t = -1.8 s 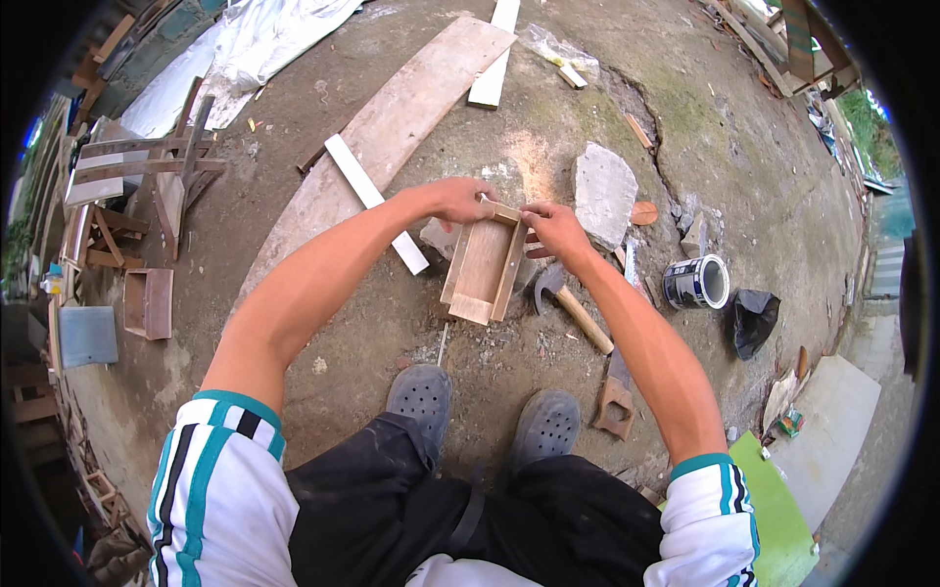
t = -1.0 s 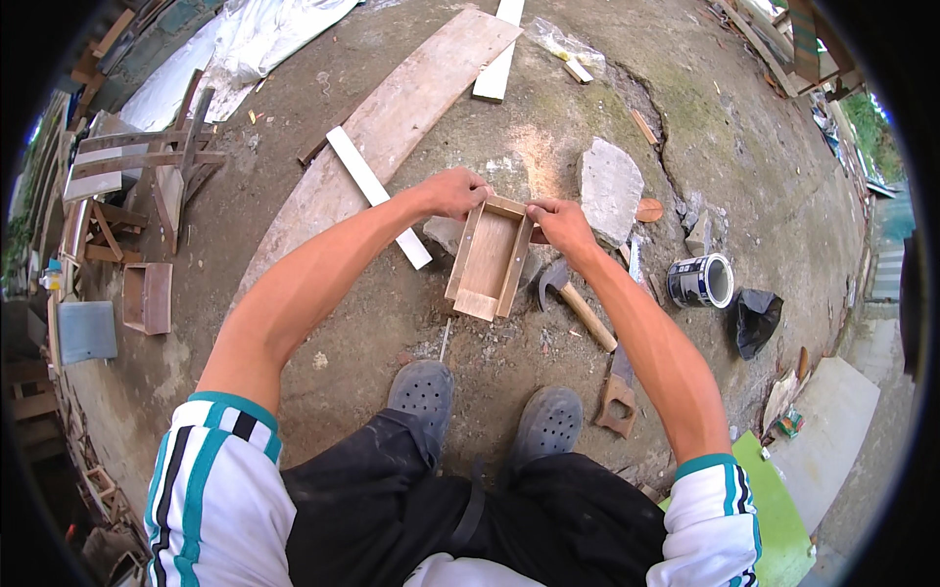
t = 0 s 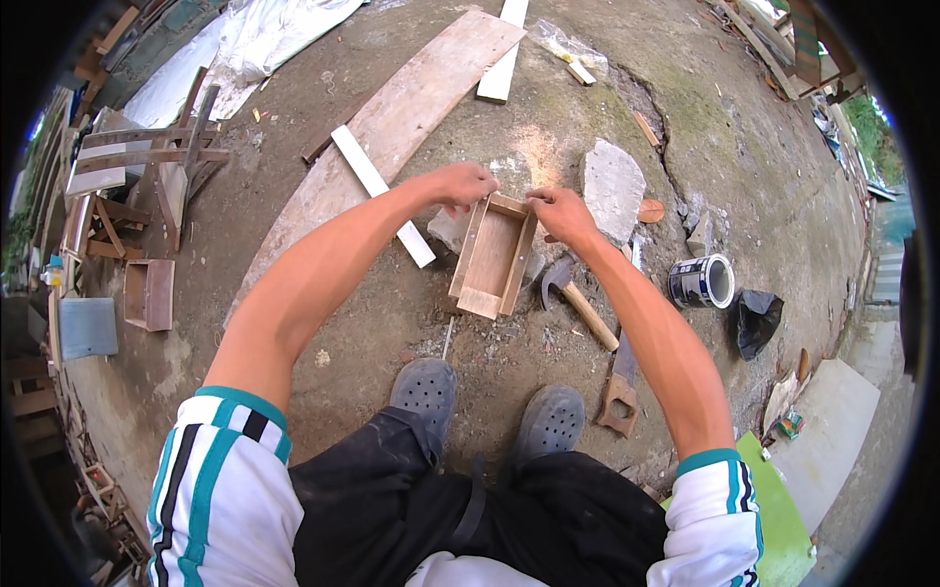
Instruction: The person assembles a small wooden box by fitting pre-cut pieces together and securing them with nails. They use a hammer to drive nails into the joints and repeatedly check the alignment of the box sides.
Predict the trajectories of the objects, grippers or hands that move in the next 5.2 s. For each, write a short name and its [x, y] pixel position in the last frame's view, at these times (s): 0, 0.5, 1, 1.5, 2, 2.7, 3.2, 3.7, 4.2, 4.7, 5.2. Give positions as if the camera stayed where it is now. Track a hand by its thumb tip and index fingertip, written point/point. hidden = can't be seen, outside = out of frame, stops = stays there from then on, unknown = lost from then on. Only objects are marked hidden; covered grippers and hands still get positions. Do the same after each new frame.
small wooden block: [508, 204] [507, 206] [506, 205] [507, 206] [507, 205] [507, 207] [508, 207] [510, 206] [509, 205] [506, 205] [506, 155]
left hand: [495, 187]/[492, 197] [498, 200]/[499, 198] [498, 200]/[499, 198] [500, 198]/[500, 197] [501, 198]/[501, 197] [500, 198]/[500, 197] [498, 199]/[500, 197] [498, 199]/[500, 197] [502, 196]/[503, 194] [497, 215]/[507, 193] [509, 162]/[500, 151]
right hand: [530, 203]/[528, 201] [525, 212]/[523, 203] [525, 211]/[523, 202] [524, 211]/[523, 201] [525, 210]/[522, 200] [525, 211]/[521, 201] [537, 218]/[531, 222] [529, 226]/[533, 221] [543, 220]/[552, 215] [517, 250]/[539, 245] [495, 268]/[536, 251]

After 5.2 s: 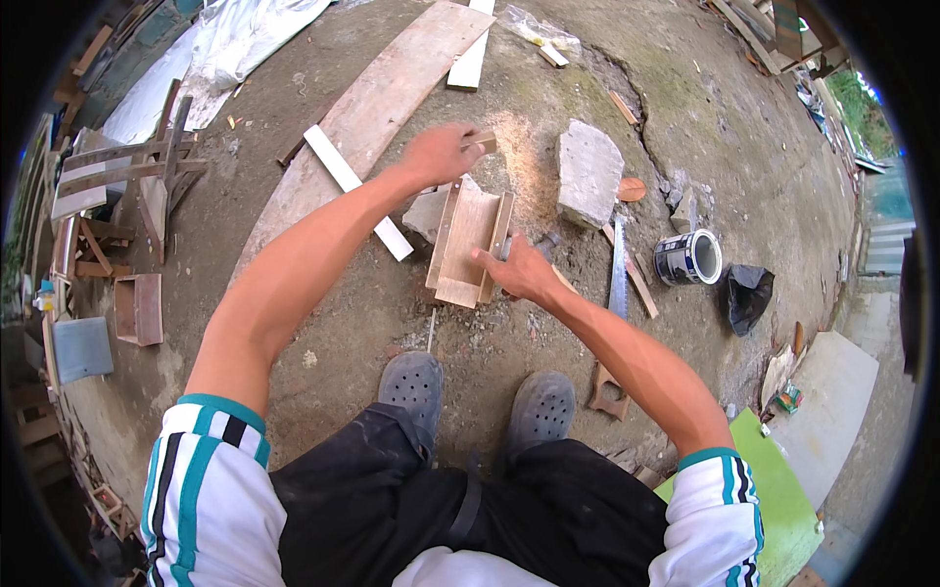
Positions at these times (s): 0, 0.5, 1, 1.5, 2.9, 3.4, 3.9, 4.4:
U-shaped wooden box frame: [470, 244] [502, 207] [557, 149] [663, 149] [495, 175] [472, 185] [483, 219] [483, 240]
small wooden block: [479, 142] [433, 188] [479, 179] [552, 157] [583, 159] stops
small wooden block: [457, 292] [495, 261] [510, 181] [583, 180] [598, 185] stops
left hand: [482, 149]/[474, 138] [442, 197]/[432, 199] [521, 178]/[499, 173] [584, 174]/[564, 164] [464, 210]/[464, 129] [448, 222]/[436, 159] [449, 189]/[442, 167] [454, 213]/[465, 193]
right hand: [474, 257]/[517, 237] [521, 222]/[537, 205] [554, 171]/[599, 165] [656, 166]/[690, 171] [498, 199]/[507, 153] [483, 213]/[484, 186] [497, 214]/[514, 206] [504, 227]/[511, 217]

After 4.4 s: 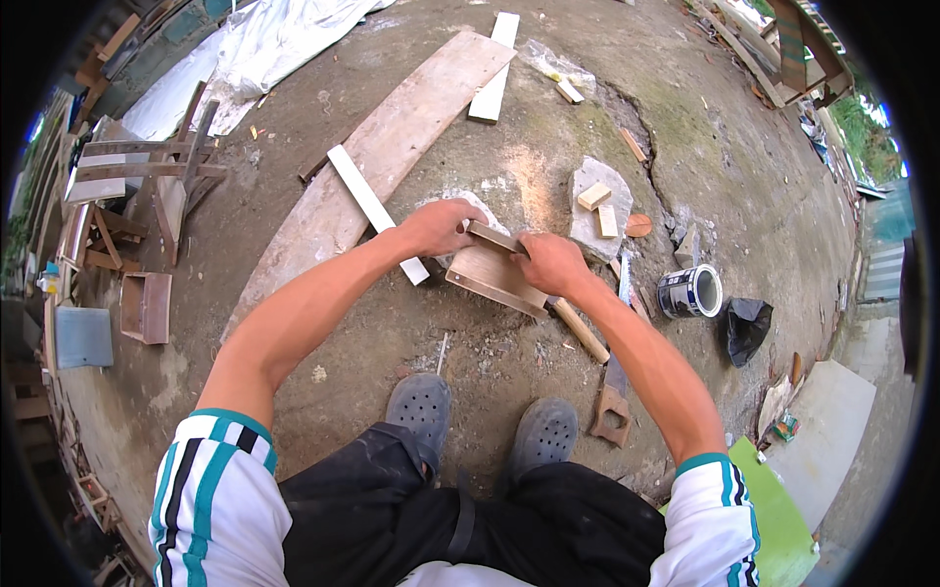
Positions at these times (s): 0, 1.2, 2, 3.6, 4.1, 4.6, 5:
U-shaped wooden box frame: [496, 270] [493, 256] [473, 254] stops
left hand: [471, 243]/[482, 224] [461, 226]/[464, 210] [448, 226]/[458, 202] unknown
right hand: [517, 259]/[524, 249] [533, 256]/[540, 249] [527, 244]/[533, 230] [727, 339]/[724, 339] [726, 333]/[725, 342] [730, 335]/[726, 335] [706, 354]/[701, 351]

